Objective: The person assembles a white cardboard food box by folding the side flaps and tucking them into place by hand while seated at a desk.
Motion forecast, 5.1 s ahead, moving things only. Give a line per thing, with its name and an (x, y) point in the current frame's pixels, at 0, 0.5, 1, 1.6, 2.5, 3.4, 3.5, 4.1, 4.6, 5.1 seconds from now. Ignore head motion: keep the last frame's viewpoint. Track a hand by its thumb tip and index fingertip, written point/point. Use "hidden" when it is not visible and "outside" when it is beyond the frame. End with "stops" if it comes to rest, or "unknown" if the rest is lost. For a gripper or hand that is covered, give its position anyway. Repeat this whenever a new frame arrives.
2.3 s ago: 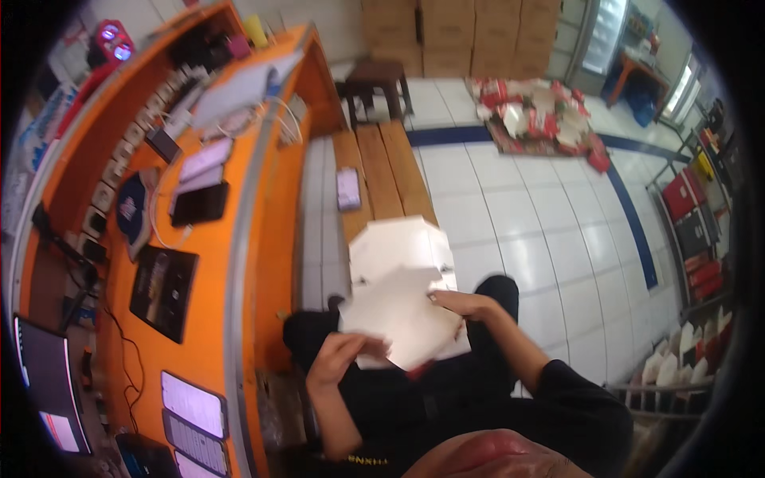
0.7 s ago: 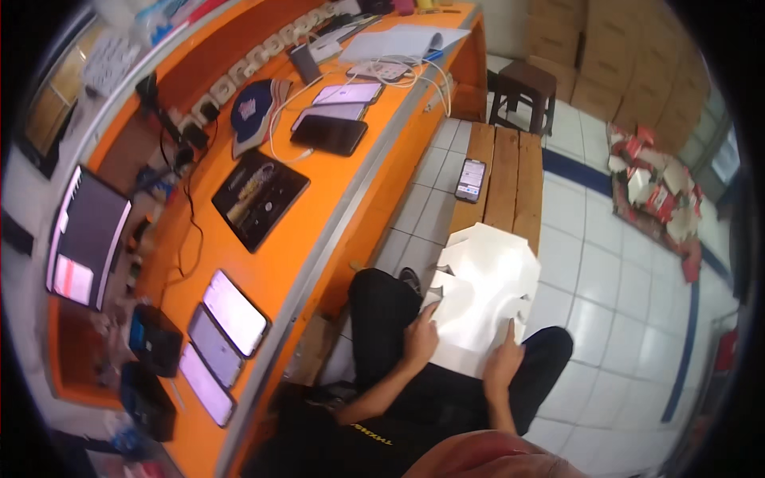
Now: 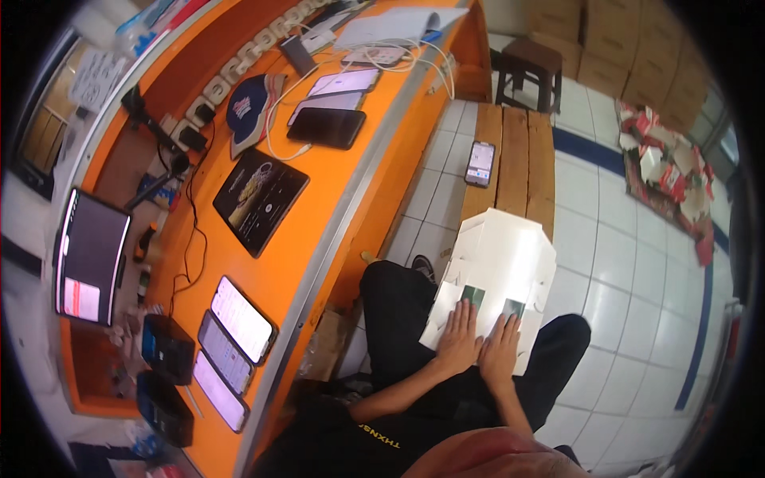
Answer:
white cardboard food box: (494, 284) (494, 283) (491, 282) (490, 288) (489, 290) (481, 288) (476, 284) (494, 281) (493, 283) (498, 299)
left hand: (481, 338)/(471, 305) (498, 301)/(485, 274) (514, 308)/(504, 300) (509, 296)/(504, 287) (513, 321)/(513, 312) (474, 296)/(474, 294) (474, 291)/(475, 291) (488, 304)/(487, 305) (447, 276)/(456, 281) (468, 307)/(465, 305)
right hand: (487, 341)/(506, 317) (488, 341)/(507, 315) (508, 332)/(530, 305) (531, 335)/(540, 329) (515, 327)/(519, 324) (511, 335)/(524, 319) (483, 351)/(492, 335) (487, 329)/(491, 330) (474, 329)/(479, 324) (470, 323)/(475, 307)

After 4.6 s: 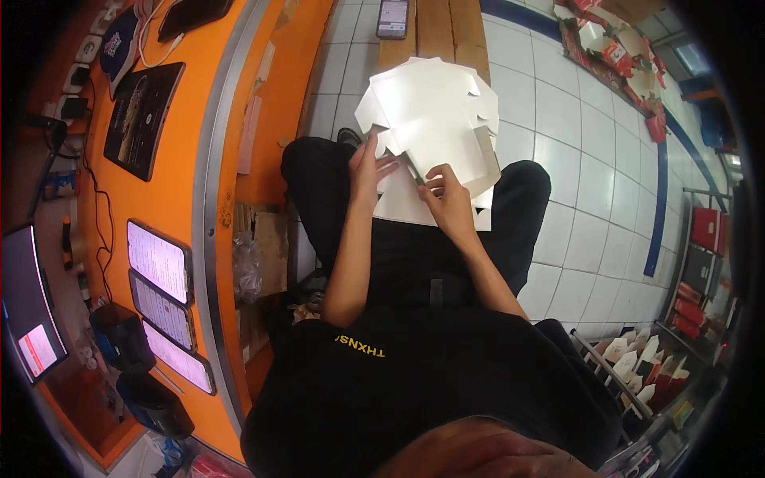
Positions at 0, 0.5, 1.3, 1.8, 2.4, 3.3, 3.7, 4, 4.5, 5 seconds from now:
white cardboard food box: (433, 131) (442, 149) (419, 147) (411, 156) (417, 160) (455, 165) hidden hidden hidden hidden
white cardboard food box: hidden hidden (445, 83) (445, 83) (445, 83) (445, 83) (438, 139) (435, 146) (433, 140) (434, 137)
left hand: (377, 134)/(389, 140) (409, 164)/(405, 164) (460, 167)/(451, 166) (444, 155)/(443, 155) (392, 203)/(386, 198) (332, 211)/(314, 186) (378, 168)/(354, 154) (392, 182)/(372, 161) (389, 195)/(397, 164) (407, 171)/(403, 146)
right hand: (423, 187)/(427, 180) (416, 182)/(417, 164) (473, 143)/(476, 146) (456, 158)/(460, 159) (449, 204)/(457, 200) (527, 89)/(524, 87) (527, 122)/(548, 121) (469, 188)/(495, 171) (453, 195)/(466, 166) (445, 201)/(455, 174)

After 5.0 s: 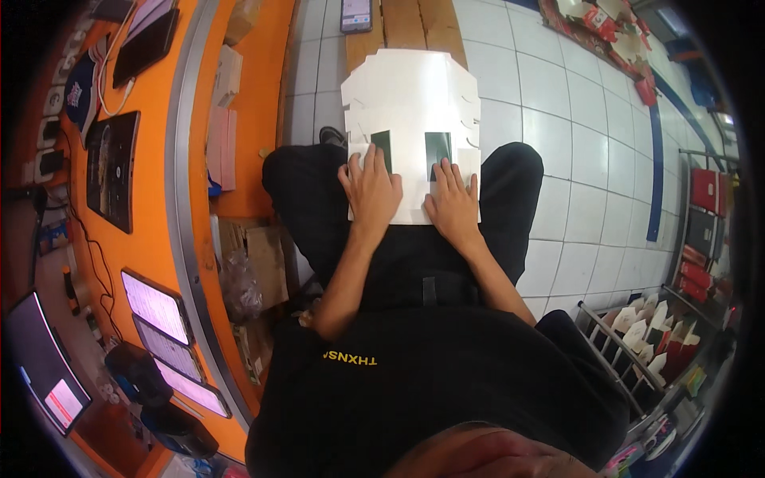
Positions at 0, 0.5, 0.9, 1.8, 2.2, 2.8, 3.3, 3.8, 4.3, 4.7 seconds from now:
white cardboard food box: (411, 134) (405, 133) (402, 128) (401, 130) (388, 119) (398, 128) (411, 137) (415, 146) (401, 135) (394, 152)
left hand: (389, 170)/(381, 146) (436, 144)/(439, 149) (450, 161)/(449, 150) (396, 150)/(390, 144) (397, 136)/(385, 134) (365, 137)/(371, 141) (370, 150)/(371, 152) (381, 162)/(374, 168) (419, 167)/(400, 169) (437, 157)/(436, 164)
right hand: (433, 195)/(439, 166) (472, 188)/(483, 172) (460, 180)/(460, 170) (469, 170)/(472, 156) (410, 203)/(414, 192) (411, 190)/(417, 186) (394, 185)/(392, 170) (451, 129)/(466, 116) (450, 119)/(455, 121) (443, 143)/(446, 148)

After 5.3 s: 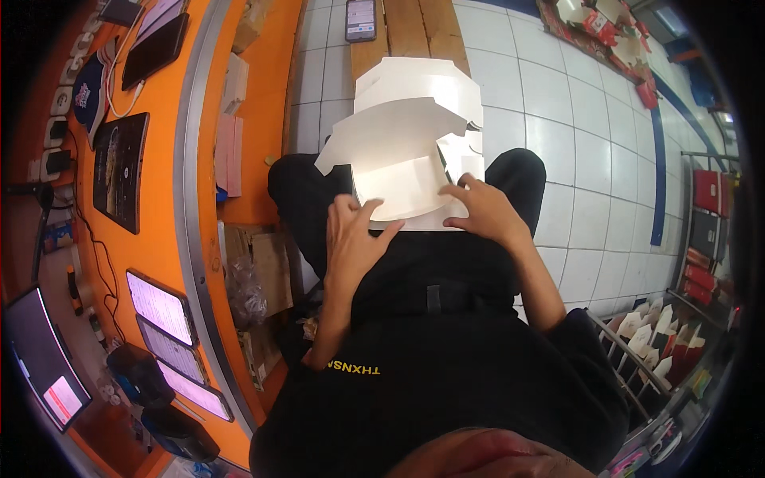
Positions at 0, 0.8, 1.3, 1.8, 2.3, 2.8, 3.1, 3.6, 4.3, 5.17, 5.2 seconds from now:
white cardboard food box: (397, 165) (406, 166) outside hidden hidden hidden hidden hidden hidden hidden hidden
white cardboard food box: (418, 81) (418, 81) (418, 81) (416, 145) (412, 138) (416, 135) (413, 135) (417, 135) (421, 143) (384, 137) (382, 136)
left hand: (393, 216)/(380, 204) (379, 227)/(371, 210) (337, 171)/(321, 162) (386, 189)/(367, 168) (393, 205)/(384, 170) (436, 174)/(423, 155) (438, 153)/(437, 151) (457, 163)/(455, 153) (460, 180)/(455, 164) (400, 155)/(394, 149) (401, 153)/(394, 148)
right hand: (450, 210)/(455, 193) (453, 160)/(450, 154) (557, 48)/(577, 45) (459, 188)/(488, 165) (444, 198)/(460, 165) (442, 203)/(450, 173) (481, 199)/(496, 180) (466, 191)/(466, 174) (464, 179)/(469, 181) (439, 197)/(448, 172) (427, 209)/(434, 184)

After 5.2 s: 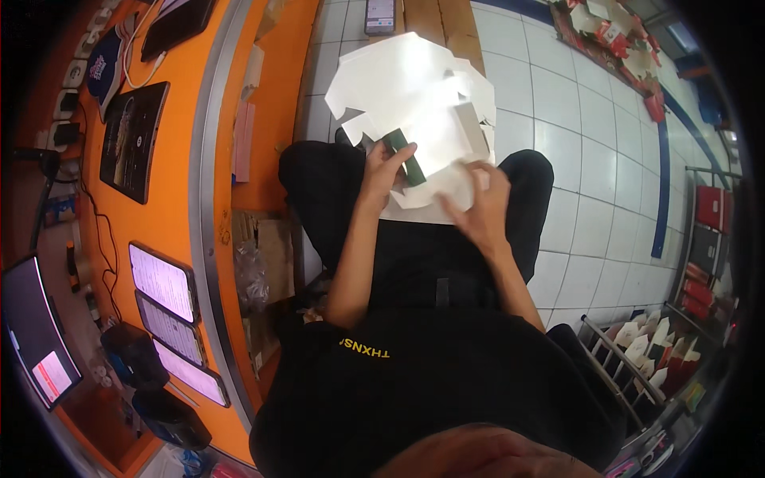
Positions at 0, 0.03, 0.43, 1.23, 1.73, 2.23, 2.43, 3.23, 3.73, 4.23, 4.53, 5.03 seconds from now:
white cardboard food box: (409, 119) (407, 118) (417, 114) (429, 132) (430, 140) (419, 141) (413, 143) outside hidden hidden hidden hidden
white cardboard food box: hidden hidden hidden hidden (429, 70) (429, 70) (429, 70) (429, 70) (432, 138) (427, 135) (424, 132) (429, 137)
left hand: (415, 146)/(408, 141) (415, 145)/(407, 140) (426, 148)/(417, 146) (393, 151)/(392, 151) (394, 162)/(388, 166) (457, 148)/(455, 158) (449, 147)/(450, 152) (318, 155)/(336, 145) (400, 179)/(365, 160) (379, 171)/(371, 155) (376, 169)/(369, 151) (433, 191)/(402, 157)
right hand: (451, 190)/(461, 165) (439, 200)/(447, 176) (430, 174)/(437, 174) (410, 180)/(410, 163) (481, 116)/(490, 111) (470, 136)/(469, 140) (462, 149)/(462, 150) (578, 24)/(597, 24) (470, 180)/(500, 164) (477, 171)/(500, 152) (479, 168)/(494, 158) (438, 194)/(455, 163)

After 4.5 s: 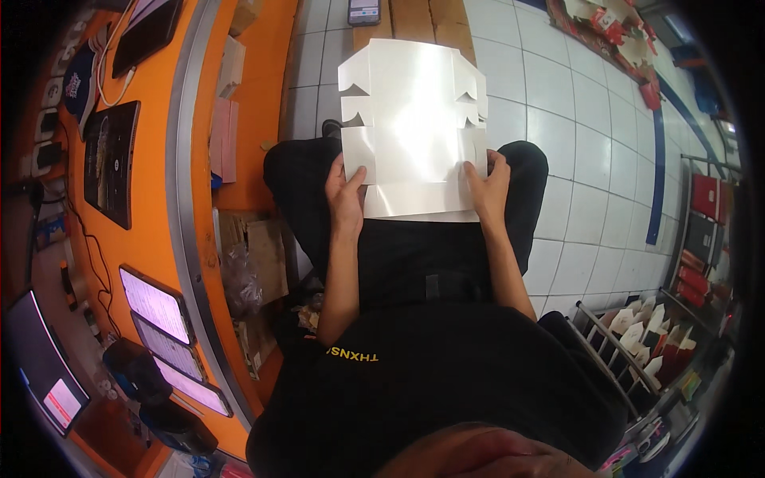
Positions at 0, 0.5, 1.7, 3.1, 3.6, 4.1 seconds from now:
white cardboard food box: (412, 129) (418, 132) (409, 127) (410, 127) (398, 109) (416, 109)
left hand: (364, 167)/(356, 149) (423, 187)/(390, 154) (456, 147)/(456, 143) (403, 143)/(400, 137) (408, 132)/(403, 131) (420, 143)/(414, 142)
right hand: (471, 163)/(486, 151) (428, 189)/(445, 158) (483, 176)/(483, 166) (481, 160)/(486, 145) (425, 174)/(431, 173) (428, 168)/(436, 170)

